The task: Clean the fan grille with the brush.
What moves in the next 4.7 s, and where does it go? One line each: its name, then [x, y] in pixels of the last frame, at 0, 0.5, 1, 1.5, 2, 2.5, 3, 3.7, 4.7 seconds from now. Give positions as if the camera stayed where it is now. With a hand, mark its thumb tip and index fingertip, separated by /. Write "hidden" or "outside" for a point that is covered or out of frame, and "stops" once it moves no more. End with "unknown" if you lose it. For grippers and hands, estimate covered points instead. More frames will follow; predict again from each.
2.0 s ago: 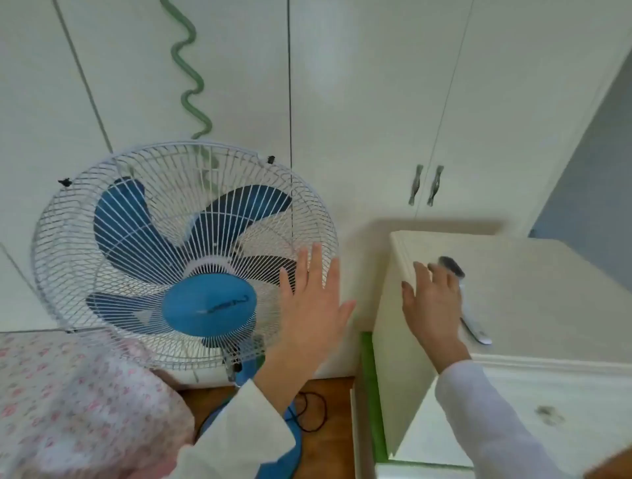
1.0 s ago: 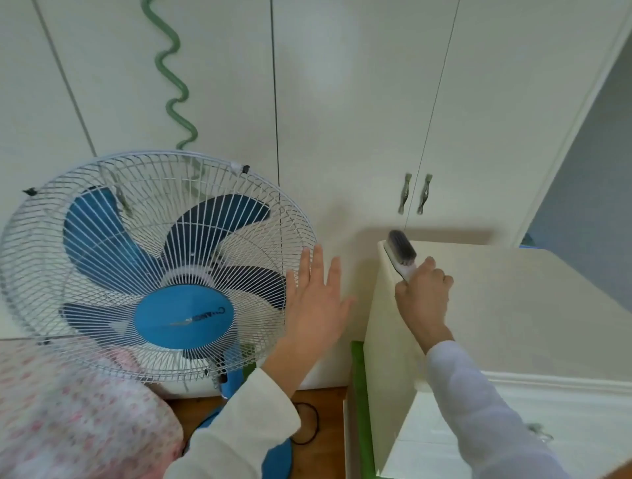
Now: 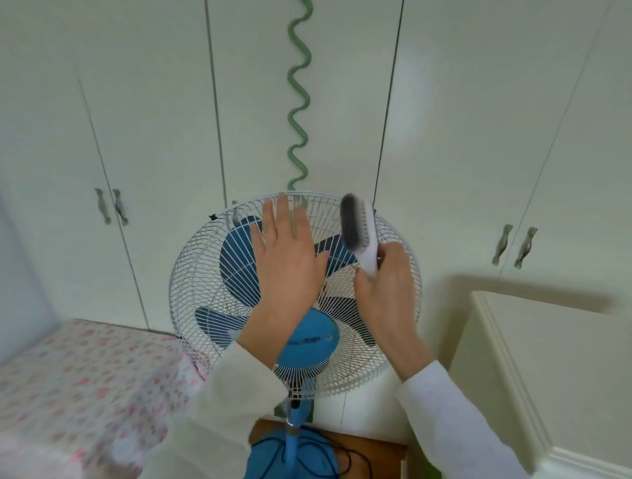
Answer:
purple and white scrub brush: [365, 252] [344, 226] [370, 231] [398, 259] [412, 279] [410, 278] [418, 293] [421, 320] [398, 352]
left hand: [326, 244]/[294, 195] [322, 239]/[296, 199] [324, 243]/[298, 209] [334, 233]/[321, 191] [365, 251]/[356, 218] [359, 242]/[352, 219] [369, 241]/[371, 214] [372, 261]/[381, 228] [368, 268]/[378, 235]
right hand: [363, 266]/[374, 252] [340, 233]/[351, 201] [364, 233]/[377, 205] [388, 260]/[403, 235] [398, 284]/[420, 261] [401, 283]/[418, 263] [408, 299]/[423, 280] [415, 325]/[429, 311] [389, 355]/[409, 346]

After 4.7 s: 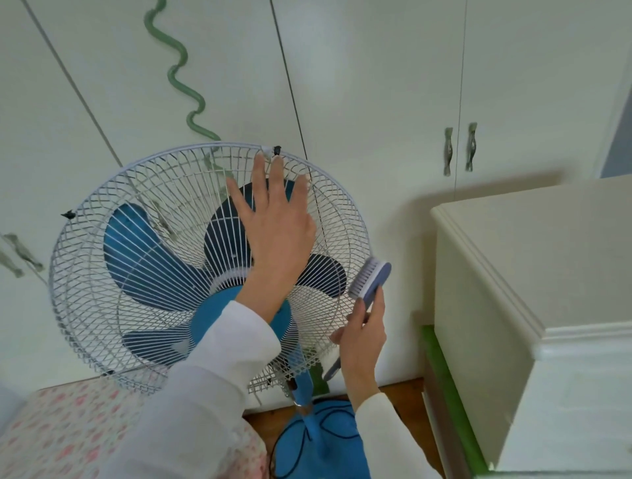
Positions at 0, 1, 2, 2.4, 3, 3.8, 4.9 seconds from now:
purple and white scrub brush: [364, 293] [354, 306] [336, 361] [313, 380] [343, 292] [236, 227] [270, 231]
left hand: [299, 212]/[297, 170] [316, 241]/[315, 228] [305, 247]/[306, 228] [311, 249]/[311, 226] [285, 243]/[284, 217] [187, 211]/[173, 176] [194, 216]/[183, 182]
right hand: [358, 300]/[378, 283] [350, 305]/[371, 292] [333, 357]/[350, 346] [306, 379]/[319, 368] [334, 293]/[360, 270] [223, 242]/[236, 204] [259, 240]/[289, 199]

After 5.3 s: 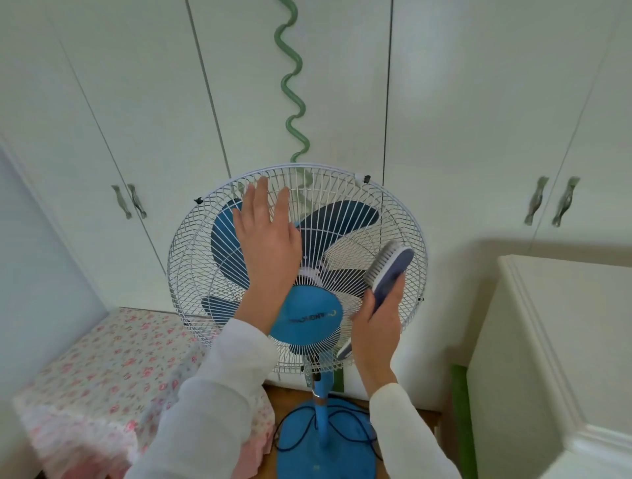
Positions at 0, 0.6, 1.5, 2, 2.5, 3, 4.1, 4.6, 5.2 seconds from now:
purple and white scrub brush: [379, 288] [343, 268] [369, 339] [356, 340] [346, 339] [336, 354] [345, 385] [316, 298] [358, 325]
left hand: [287, 224]/[282, 193] [308, 236]/[291, 204] [305, 240]/[287, 209] [305, 258]/[293, 224] [297, 257]/[291, 226] [296, 262]/[294, 235] [296, 273]/[292, 252] [286, 251]/[271, 221] [295, 251]/[283, 217]
right hand: [366, 290]/[400, 270] [332, 271]/[365, 247] [359, 342]/[387, 331] [346, 341]/[377, 329] [336, 342]/[363, 331] [326, 358]/[346, 348] [337, 380]/[350, 379] [299, 305]/[321, 290] [347, 325]/[364, 318]

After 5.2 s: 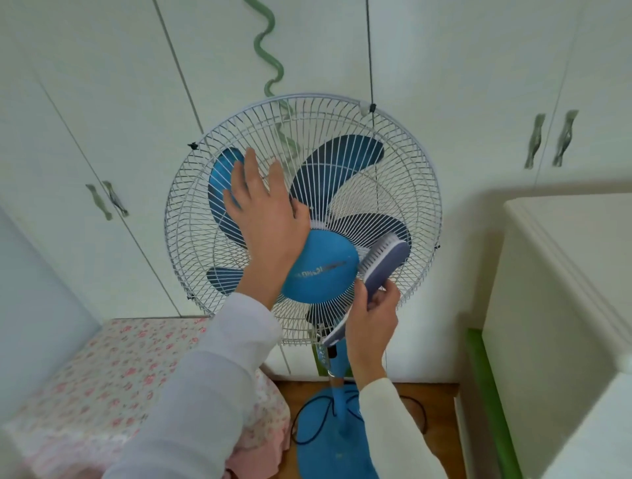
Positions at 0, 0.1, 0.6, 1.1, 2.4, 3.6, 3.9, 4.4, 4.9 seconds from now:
purple and white scrub brush: [370, 279] [361, 272] [368, 320] [348, 334] [299, 214] [220, 156] [212, 163] [174, 216] [172, 232]
left hand: [292, 202]/[273, 165] [293, 205]/[277, 170] [286, 208]/[274, 172] [275, 222]/[265, 189] [287, 207]/[285, 225] [211, 150]/[226, 179] [198, 158]/[219, 188] [163, 214]/[190, 237] [159, 228]/[189, 250]
right hand: [358, 280]/[375, 273] [349, 274]/[365, 266] [359, 315]/[371, 312] [336, 335]/[351, 329] [280, 234]/[302, 220] [251, 124]/[252, 97] [243, 128]/[244, 100] [248, 132]/[246, 101] [258, 139]/[255, 102]

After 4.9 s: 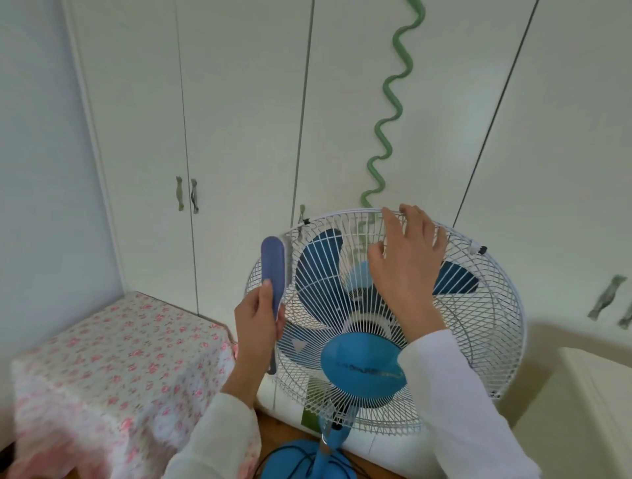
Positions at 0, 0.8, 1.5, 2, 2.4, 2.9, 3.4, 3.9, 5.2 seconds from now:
purple and white scrub brush: [274, 286] [259, 305] [257, 300] [255, 349] [254, 353] [310, 302] [305, 340] [298, 352] [292, 385]
left hand: [266, 281]/[281, 307] [251, 299]/[273, 318] [246, 296]/[266, 318] [246, 341]/[268, 358] [244, 345]/[267, 357] [252, 305]/[268, 301] [247, 303]/[250, 282] [246, 291]/[258, 293] [264, 291]/[270, 288]
right hand: [381, 241]/[389, 209] [377, 243]/[383, 211] [321, 265]/[307, 220] [322, 268]/[314, 226] [312, 286]/[305, 255] [309, 331]/[317, 282] [336, 390]/[317, 338] [330, 403]/[306, 354] [307, 412]/[280, 376]

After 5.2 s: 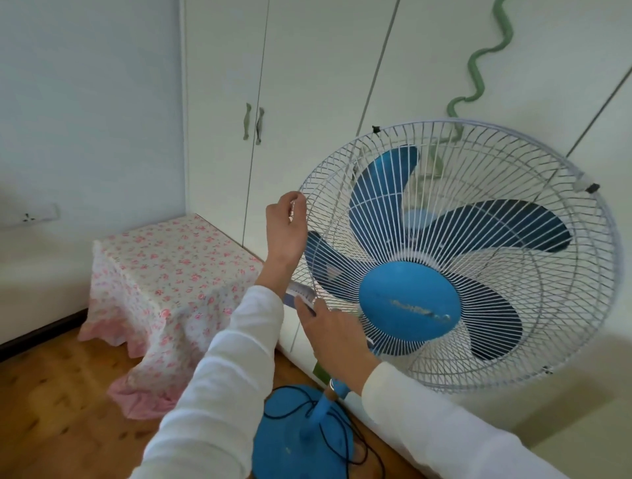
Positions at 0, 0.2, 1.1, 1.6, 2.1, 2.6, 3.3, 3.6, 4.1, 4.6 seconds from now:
purple and white scrub brush: [308, 299] [298, 274] [314, 318] [329, 317] [358, 365] [357, 367] [402, 240] [366, 290] [350, 280] [352, 261]
left hand: [300, 195]/[308, 197] [299, 195]/[303, 195] [315, 220]/[298, 200] [329, 240]/[303, 223] [335, 249]/[306, 236] [340, 264]/[311, 252] [294, 249]/[306, 248] [293, 245]/[312, 249] [287, 248]/[310, 257] [284, 248]/[302, 250]
right hand: [316, 330]/[298, 287] [302, 306]/[289, 273] [324, 333]/[306, 309] [340, 331]/[320, 309] [376, 375]/[359, 364] [378, 384]/[358, 363] [408, 291]/[413, 241] [389, 338]/[377, 291] [367, 327]/[353, 282] [369, 298]/[356, 255]

